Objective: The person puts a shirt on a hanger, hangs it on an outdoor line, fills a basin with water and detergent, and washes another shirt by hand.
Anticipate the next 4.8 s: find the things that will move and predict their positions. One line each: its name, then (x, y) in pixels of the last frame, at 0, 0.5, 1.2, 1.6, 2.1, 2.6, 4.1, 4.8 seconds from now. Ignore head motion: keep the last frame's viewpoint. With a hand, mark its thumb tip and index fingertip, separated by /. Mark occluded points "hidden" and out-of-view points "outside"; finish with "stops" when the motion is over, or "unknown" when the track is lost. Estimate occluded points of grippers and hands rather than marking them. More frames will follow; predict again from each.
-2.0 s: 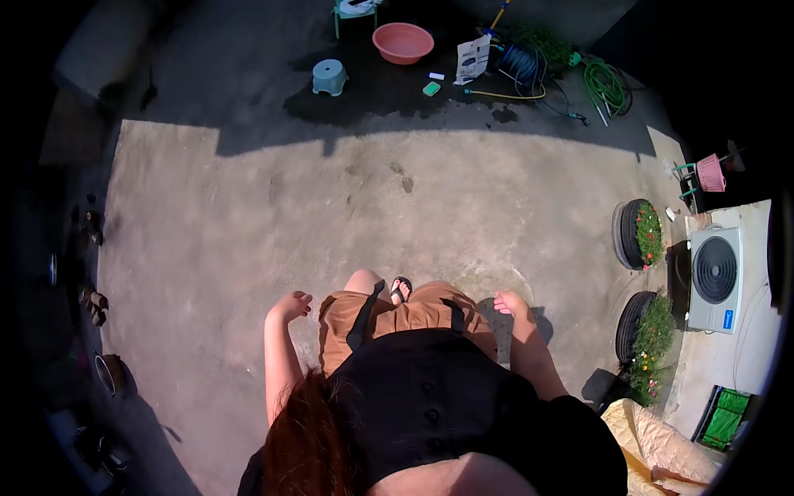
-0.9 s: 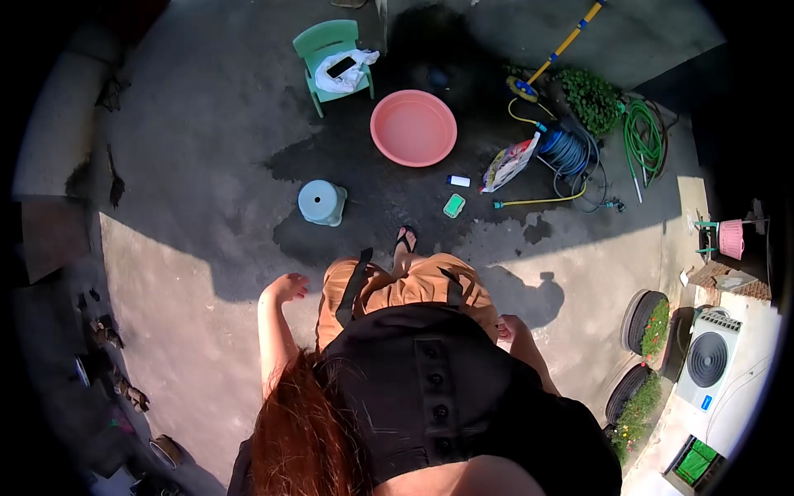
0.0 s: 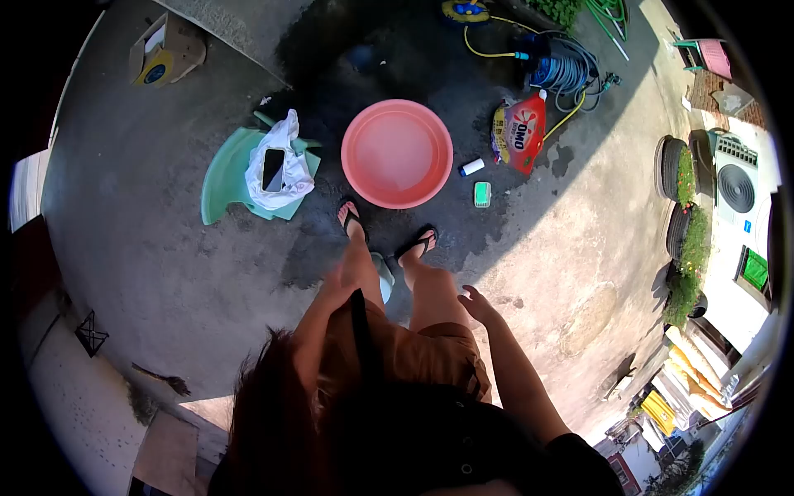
pink plastic basin: (397, 154) (397, 154) (397, 154) (397, 154) (397, 154) (397, 154) (404, 124) (395, 91)
left hand: (357, 282)/(339, 262) (364, 264)/(346, 236) (353, 255)/(335, 237) (364, 249)/(356, 232) (411, 215)/(409, 211) (402, 218)/(403, 207) (413, 130)/(400, 134) (363, 123)/(363, 112)
right hand: (457, 298)/(464, 288) (443, 292)/(466, 275) (437, 274)/(468, 277) (433, 270)/(452, 262) (332, 322)/(328, 312) (410, 233)/(413, 229) (442, 226)/(439, 221) (434, 225)/(432, 218)

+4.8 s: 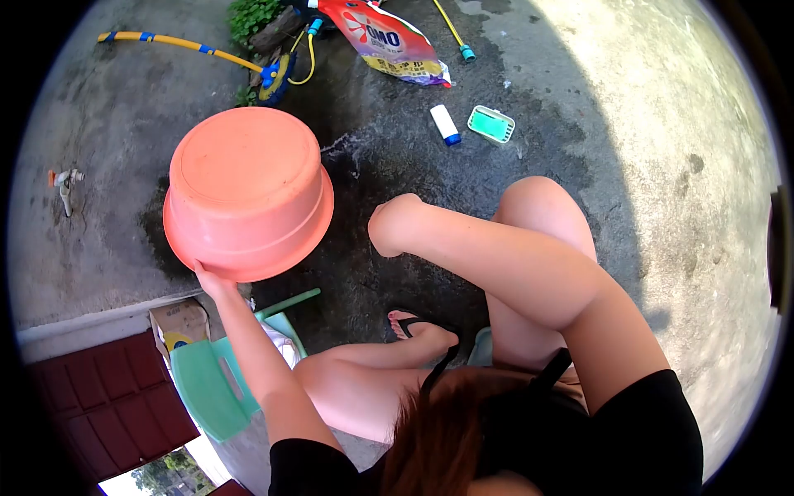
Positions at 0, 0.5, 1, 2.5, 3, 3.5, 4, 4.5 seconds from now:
pink plastic basin: (248, 192) (322, 204) (347, 207) stops
white printed T-shirt: (280, 345) (280, 345) (280, 345) (267, 352) (248, 223) (368, 201) stops
black smartphone in a pale case: (257, 358) (257, 358) (257, 358) (216, 371) (170, 315) (199, 262) (259, 356) (261, 362)
left hand: (195, 259)/(204, 249) (294, 221)/(292, 226) (380, 270)/(375, 262) (217, 380)/(224, 369) (151, 329)/(160, 305) (203, 276)/(215, 273) (271, 360)/(264, 372) (273, 365)/(254, 381)
right hand: (395, 243)/(394, 238) (391, 248)/(391, 244) (386, 252)/(395, 247) (363, 289)/(362, 269) (363, 289)/(360, 269) (376, 286)/(374, 267) (380, 294)/(378, 274) (372, 297)/(370, 276)

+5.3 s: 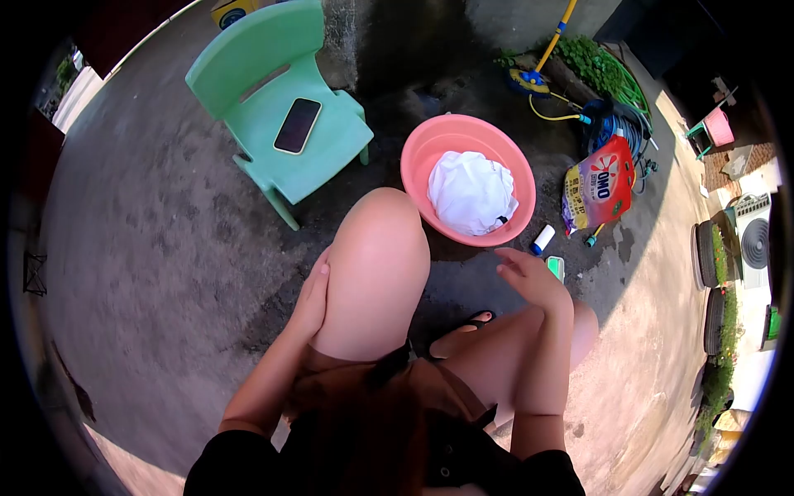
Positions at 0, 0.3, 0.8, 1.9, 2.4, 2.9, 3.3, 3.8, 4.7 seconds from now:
left hand: (328, 264)/(338, 246) (358, 350)/(317, 287) (382, 244)/(386, 187) (433, 154)/(426, 131) (440, 143)/(426, 125) (422, 155)/(412, 134) (431, 166)/(423, 142) (452, 149)/(441, 143) (449, 129)/(437, 124)
right hand: (504, 269)/(503, 253) (574, 350)/(590, 332) (558, 340)/(598, 330) (574, 256)/(600, 257) (573, 247)/(598, 245) (578, 269)/(603, 263) (583, 261)/(596, 239) outside outside

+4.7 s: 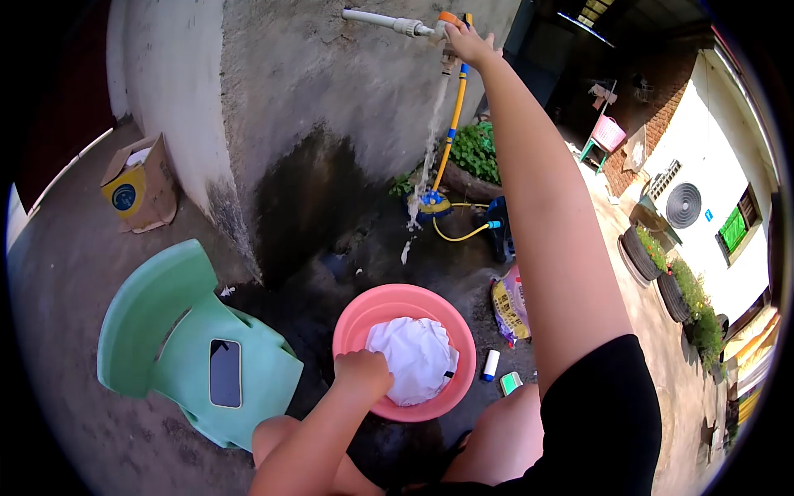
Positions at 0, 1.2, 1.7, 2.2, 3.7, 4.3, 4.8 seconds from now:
pink plastic basin: (404, 352) (429, 372) (442, 382) stops
white printed T-shirt: (414, 360) (414, 360) (408, 374) (461, 315) (461, 364) (410, 355) (417, 343)
orange tap handle: (450, 20) hidden (499, 49) (499, 49) (499, 49) hidden hidden
left hand: (387, 378)/(371, 369) (426, 405)/(412, 390) (422, 401)/(408, 390) (459, 374)/(439, 348) (495, 363)/(470, 348) (443, 301)/(454, 306) (439, 299)/(442, 308)
right hand: (444, 26)/(460, 21) (390, 419)/(396, 420) (400, 398)/(402, 395) (548, 274)/(557, 273) (517, 323)/(510, 313) (478, 359)/(465, 340) (497, 326)/(494, 326)

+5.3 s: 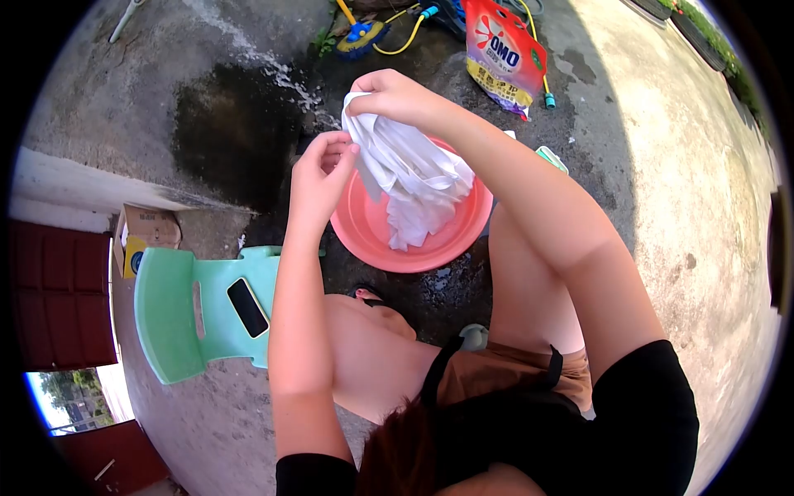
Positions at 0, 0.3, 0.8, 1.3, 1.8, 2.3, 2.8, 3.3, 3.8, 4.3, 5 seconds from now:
white printed T-shirt: (407, 171) (392, 189) (358, 182) (348, 172) (361, 144) (374, 161) stops
left hand: (355, 148)/(350, 142) (348, 146)/(342, 147) (273, 136)/(290, 124) (239, 152)/(253, 147) (254, 149)/(248, 152) (277, 158)/(277, 146) stops
right hand: (351, 110)/(358, 116) (345, 136)/(339, 135) (393, 168)/(372, 158) (390, 95)/(402, 99) (420, 14)/(424, 16) (403, 57)/(411, 62) (399, 64)/(406, 68) stops

